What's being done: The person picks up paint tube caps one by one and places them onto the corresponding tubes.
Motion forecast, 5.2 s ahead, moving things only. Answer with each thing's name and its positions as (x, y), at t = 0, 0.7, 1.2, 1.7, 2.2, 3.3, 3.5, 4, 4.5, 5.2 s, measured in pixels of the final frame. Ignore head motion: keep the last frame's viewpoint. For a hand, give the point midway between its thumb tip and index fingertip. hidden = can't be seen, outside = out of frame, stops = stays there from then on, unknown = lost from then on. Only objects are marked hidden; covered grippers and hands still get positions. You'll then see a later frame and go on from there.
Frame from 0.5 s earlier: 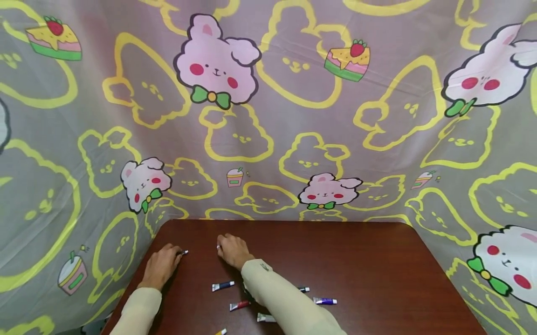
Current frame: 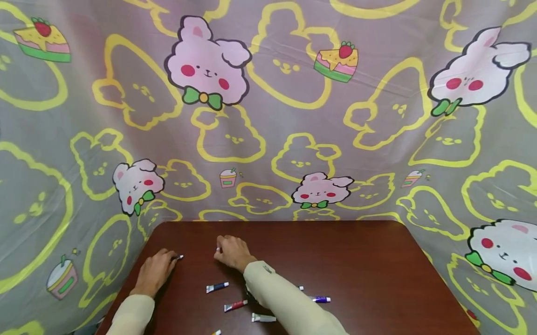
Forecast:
dark paint tube: (176, 259) (181, 261) (186, 266) (192, 269) (198, 274) (213, 288) (218, 291) (223, 293) (223, 296) (219, 296)
small white tube cap: (218, 249) (222, 252) (223, 257) (229, 264) (232, 270) (234, 282) (236, 284) (234, 289) (231, 291) (227, 292)
left hand: (175, 261) (180, 264) (184, 267) (191, 270) (196, 275) (212, 291) (216, 293) (221, 297) stops
right hand: (219, 253) (222, 256) (224, 260) (229, 267) (232, 273) (234, 286) (234, 288) (232, 291) (230, 294) (225, 294)

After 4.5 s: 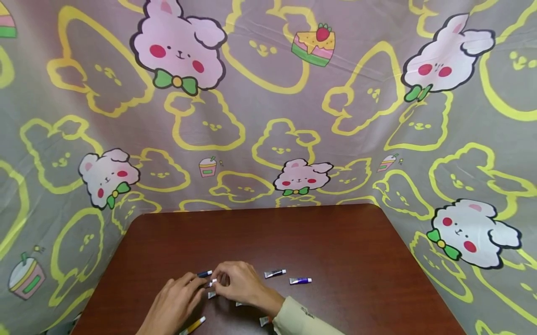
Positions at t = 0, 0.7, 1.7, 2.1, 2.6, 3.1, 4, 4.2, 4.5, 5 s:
dark paint tube: (206, 286) (202, 286) (205, 285) (205, 284) (207, 284) (208, 284) (213, 281) (212, 278) (216, 269) (228, 262)
small white tube cap: (214, 281) (209, 282) (213, 282) (211, 281) (214, 281) (215, 281) (220, 279) (220, 275) (223, 267) (235, 260)
left hand: (204, 288) (201, 289) (205, 288) (206, 288) (207, 288) (207, 287) (212, 284) (212, 280) (216, 271) (228, 262)
right hand: (213, 284) (208, 284) (211, 284) (211, 283) (209, 284) (213, 283) (222, 282) (232, 280) (248, 279) (273, 276)

